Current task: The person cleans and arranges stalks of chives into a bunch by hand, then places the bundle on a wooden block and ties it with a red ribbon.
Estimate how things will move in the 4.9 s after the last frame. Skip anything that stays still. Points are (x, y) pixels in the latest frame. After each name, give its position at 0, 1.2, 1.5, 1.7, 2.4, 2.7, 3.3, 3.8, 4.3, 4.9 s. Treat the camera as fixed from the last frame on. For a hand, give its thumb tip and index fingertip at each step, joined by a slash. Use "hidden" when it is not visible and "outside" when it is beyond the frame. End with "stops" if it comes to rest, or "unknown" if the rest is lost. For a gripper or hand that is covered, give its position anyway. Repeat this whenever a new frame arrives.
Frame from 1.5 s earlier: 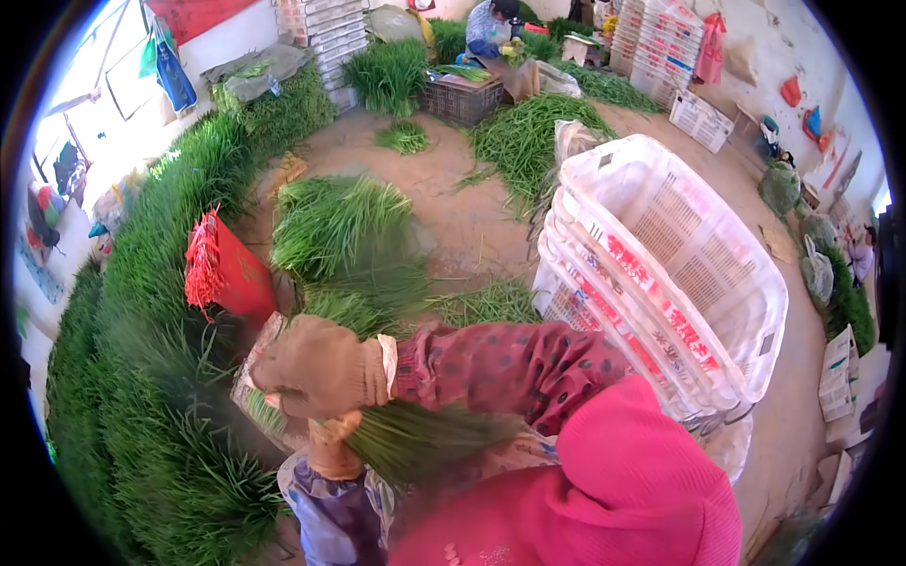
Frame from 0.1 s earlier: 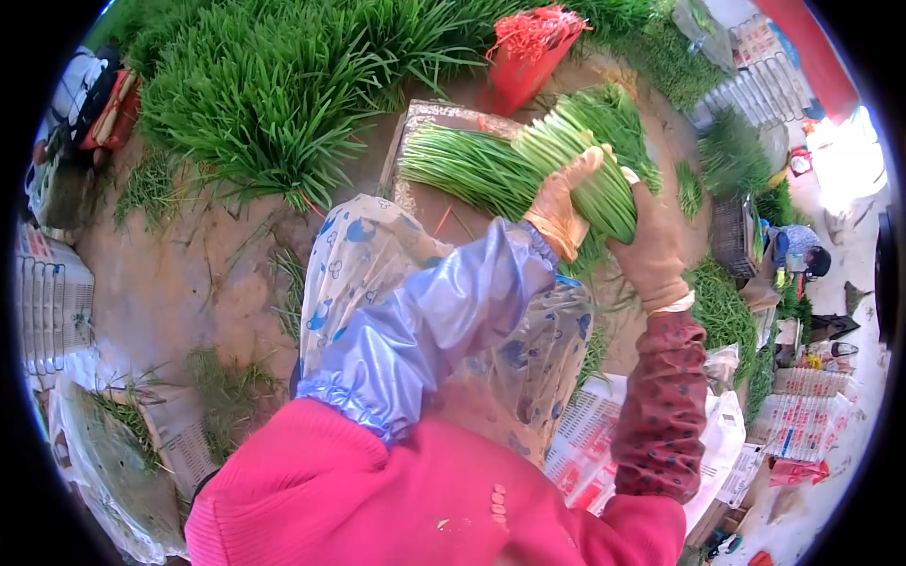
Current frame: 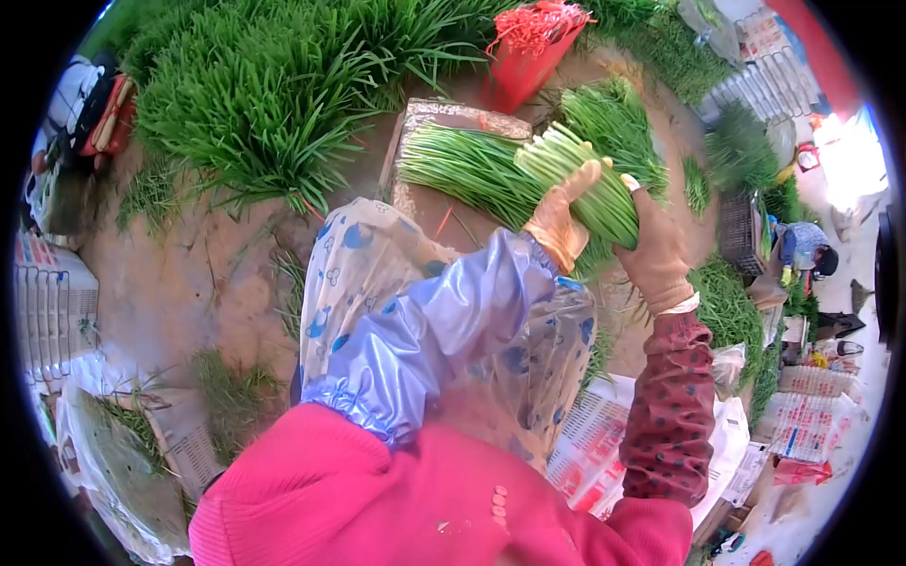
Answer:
bunch of green chives: (583, 184) (493, 166) (481, 163) (481, 164) (498, 172) (496, 167) (478, 173) (483, 177) (481, 177) (464, 170)
red ribbon: (444, 221) (444, 221) (444, 221) (444, 221) (444, 221) (444, 221) (444, 221) (491, 100) (466, 108) (433, 111)
left hand: (590, 164)/(587, 150) (468, 170)/(484, 141) (472, 183)/(468, 186) (430, 168)/(435, 179) (404, 162)/(384, 139) (454, 175)/(474, 138) (452, 168)/(465, 139) (451, 175)/(470, 136) (459, 165)/(468, 143) (460, 163)/(460, 139)
right hand: (616, 234)/(628, 176) (482, 176)/(480, 145) (482, 178)/(479, 136) (484, 180)/(479, 136) (480, 187)/(480, 146) (480, 191)/(482, 148) (471, 129)/(470, 131) (487, 149)/(477, 140) (476, 135)/(481, 135) (467, 134)/(469, 135)

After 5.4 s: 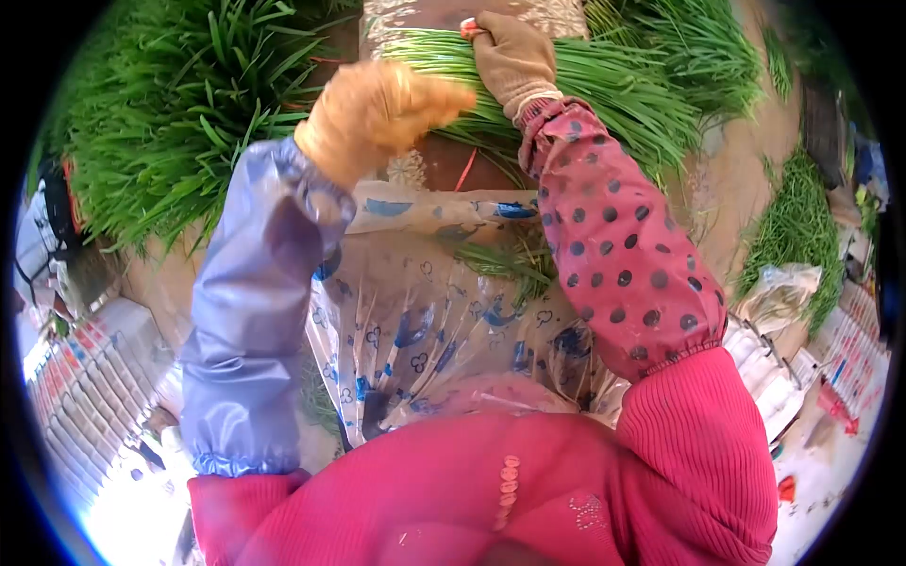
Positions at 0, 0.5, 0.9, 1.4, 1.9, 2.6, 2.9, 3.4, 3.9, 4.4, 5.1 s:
bunch of green chives: (545, 88) (546, 93) (546, 90) (548, 85) (549, 79) (559, 85) (564, 84) (557, 84) (546, 86) (573, 88) (571, 86)
red ribbon: (469, 30) (466, 30) (467, 28) (464, 27) (465, 30) (465, 63) (462, 63) (461, 66) (465, 84) (464, 75) (455, 50)
left hand: (444, 116)/(470, 95) (445, 191)/(467, 188) (441, 192)/(449, 186) (462, 149)/(469, 141) (470, 103)/(478, 100) (476, 84)/(448, 43) (479, 82)/(446, 44) (478, 78)/(449, 36) (473, 72)/(445, 33) (478, 75)/(483, 13) (459, 89)/(465, 69)
right hand: (481, 29)/(479, 26) (486, 32)/(480, 24) (481, 29)/(485, 27) (478, 30)/(483, 29) (477, 30)/(480, 32) (481, 53)/(488, 51) (483, 53)/(486, 51) (478, 58)/(476, 52) (488, 68)/(477, 60) (478, 48)/(472, 48) (484, 48)/(485, 41)

